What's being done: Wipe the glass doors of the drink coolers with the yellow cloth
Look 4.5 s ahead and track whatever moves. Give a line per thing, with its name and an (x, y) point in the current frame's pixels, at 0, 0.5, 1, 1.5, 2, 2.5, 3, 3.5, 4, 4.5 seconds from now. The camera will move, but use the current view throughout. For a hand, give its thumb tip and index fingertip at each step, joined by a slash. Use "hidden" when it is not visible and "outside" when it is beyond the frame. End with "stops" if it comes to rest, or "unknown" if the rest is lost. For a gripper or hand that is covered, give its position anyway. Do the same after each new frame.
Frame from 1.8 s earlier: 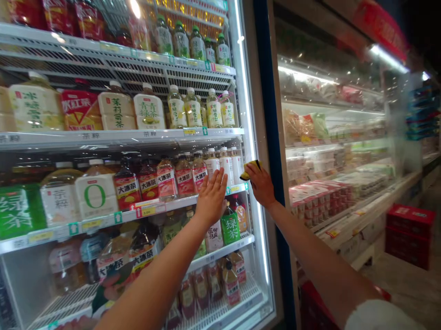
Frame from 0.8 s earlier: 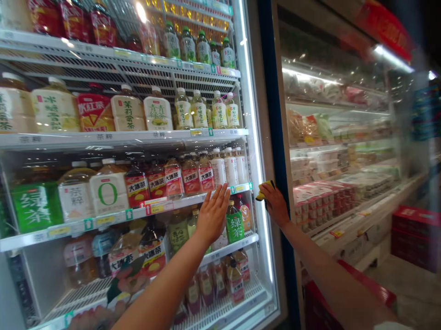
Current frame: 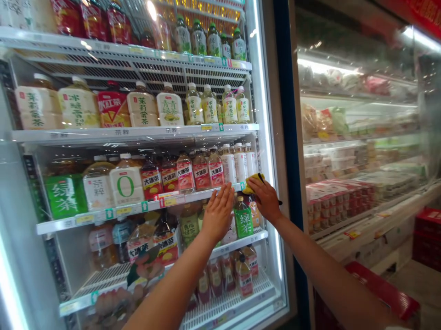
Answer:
yellow cloth with black trim: (254, 183) (242, 186) (228, 192) (219, 197) (201, 195) (187, 198) (175, 205) (161, 205) (154, 195) (146, 207)
left hand: (231, 213)/(235, 188) (217, 211)/(219, 184) (202, 218)/(202, 189) (191, 223)/(189, 193) (182, 224)/(173, 195) (165, 226)/(153, 198) (156, 234)/(142, 204) (141, 239)/(125, 210) (140, 240)/(113, 216) (132, 241)/(101, 207)
right hand: (256, 190)/(247, 180) (242, 194)/(232, 183) (229, 200)/(218, 190) (222, 205)/(210, 196) (202, 204)/(188, 197) (188, 209)/(173, 200) (178, 217)/(159, 212) (165, 215)/(147, 211) (157, 205)/(138, 200) (133, 229)/(113, 223)

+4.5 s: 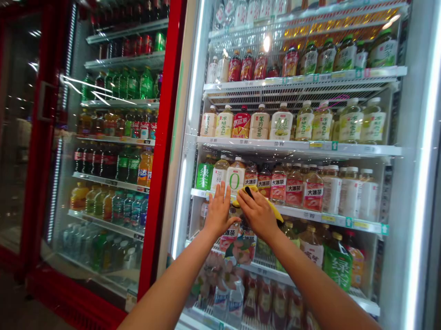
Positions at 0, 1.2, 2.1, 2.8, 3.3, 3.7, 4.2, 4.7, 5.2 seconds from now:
yellow cloth with black trim: (255, 196) (220, 191) (210, 183) (199, 194) (193, 195) (185, 201) (179, 201) (178, 209) (184, 216)
left hand: (237, 217)/(230, 186) (211, 213)/(204, 188) (204, 214)/(190, 184) (193, 215)/(181, 189) (187, 219)/(175, 194) (181, 226)/(174, 202) (176, 233)/(177, 211) (170, 239)/(174, 218) (175, 229)/(172, 207)
right hand: (244, 209)/(235, 199) (217, 198)/(210, 190) (205, 187)/(202, 181) (193, 197)/(189, 193) (187, 199)/(181, 194) (176, 203)/(173, 199) (168, 203)/(165, 201) (170, 211)/(166, 209) (185, 221)/(177, 215)

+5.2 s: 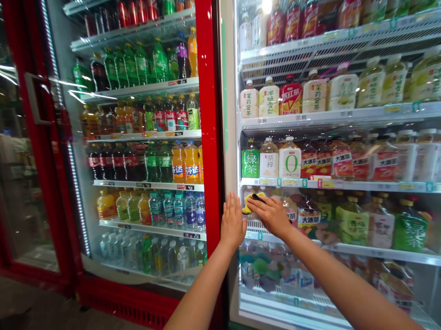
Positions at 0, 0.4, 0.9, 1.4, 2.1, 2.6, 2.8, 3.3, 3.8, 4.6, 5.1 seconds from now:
yellow cloth with black trim: (254, 202) (262, 195) (276, 194) (293, 194) (320, 201) (339, 198) (362, 192) (383, 198) (398, 199) (415, 205) outside
left hand: (242, 217)/(238, 195) (256, 213)/(253, 193) (272, 215)/(270, 197) (283, 212)/(287, 193) (305, 218)/(314, 199) (321, 216)/(334, 200) (338, 213)/(358, 196) (354, 217)/(378, 201) (371, 218)/(403, 202) (388, 226)/(420, 209) (412, 232)/outside
right hand: (257, 207)/(247, 202) (268, 209)/(254, 194) (276, 211)/(271, 193) (297, 209)/(293, 192) (323, 225)/(321, 200) (336, 217)/(335, 195) (363, 211)/(358, 189) (378, 216)/(376, 194) (394, 218)/(390, 195) (415, 224)/(416, 202) (436, 227)/(438, 206)

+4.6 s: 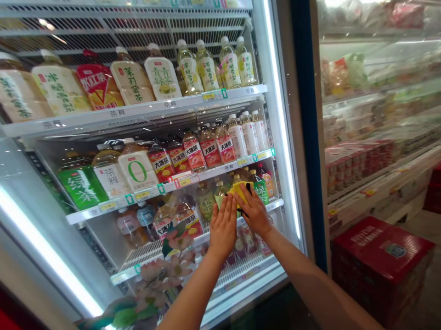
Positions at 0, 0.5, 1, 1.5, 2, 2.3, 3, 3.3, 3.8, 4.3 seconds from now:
yellow cloth with black trim: (240, 192) (256, 190) (269, 186) (288, 183) (303, 193) (297, 202) (298, 204) (287, 219) (273, 224) (260, 240)
left hand: (229, 219)/(236, 199) (244, 215)/(252, 195) (260, 211)/(269, 193) (274, 209)/(287, 189) (278, 218)/(287, 199) (278, 222)/(287, 204) (269, 233)/(279, 215) (264, 235)/(273, 217) (246, 246)/(253, 225) (231, 257)/(237, 236)
right hand: (246, 206)/(235, 193) (258, 202)/(250, 189) (273, 196)/(264, 184) (291, 192)/(282, 180) (309, 204)/(299, 187) (302, 214)/(294, 197) (297, 215)/(295, 198) (290, 229)/(280, 216) (273, 234)/(266, 225) (259, 249)/(247, 240)

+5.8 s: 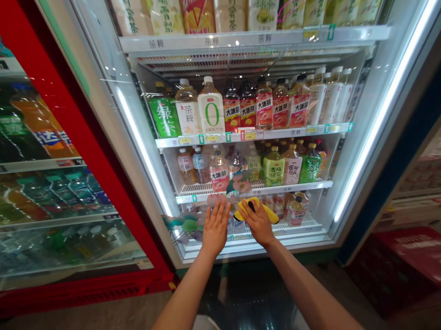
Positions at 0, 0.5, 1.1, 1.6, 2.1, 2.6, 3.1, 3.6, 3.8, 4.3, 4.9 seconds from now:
yellow cloth with black trim: (254, 209) (246, 209) (231, 207) (215, 211) (205, 218) (179, 222) (165, 225) (183, 233) (182, 233) (179, 232) (206, 226)
left hand: (221, 222)/(229, 204) (213, 223)/(218, 205) (198, 228)/(199, 207) (182, 233)/(183, 211) (174, 241)/(177, 219) (168, 248)/(161, 230) (171, 245)/(170, 225) (174, 249)/(166, 234) (176, 251)/(168, 236) (173, 250)/(164, 236) (210, 235)/(201, 229)
right hand: (250, 216)/(238, 209) (243, 214)/(229, 205) (226, 215)/(209, 207) (207, 217)/(195, 216) (195, 225)/(183, 223) (172, 228)/(155, 223) (170, 229)/(160, 227) (176, 238)/(169, 234) (176, 240)/(167, 234) (175, 243)/(162, 241) (211, 239)/(201, 235)

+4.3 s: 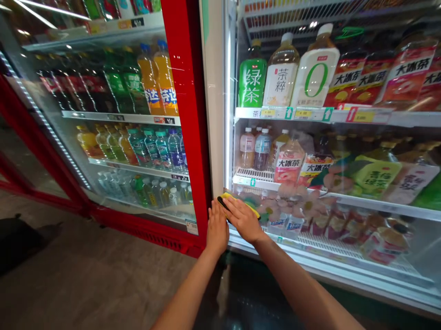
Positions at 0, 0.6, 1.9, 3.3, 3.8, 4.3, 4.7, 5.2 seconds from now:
yellow cloth with black trim: (236, 204) (266, 209) (324, 219) (373, 222) (420, 223) outside outside outside
left hand: (223, 220)/(221, 203) (263, 221)/(260, 210) (310, 233)/(323, 225) (368, 249)/(383, 232) (382, 248)/(405, 234) (392, 253)/(415, 240) (408, 262)/(438, 249) (418, 263)/outside
right hand: (230, 214)/(219, 207) (269, 225)/(260, 216) (332, 235)/(324, 225) (363, 236)/(365, 220) (401, 234)/(411, 219) (421, 240)/outside outside outside

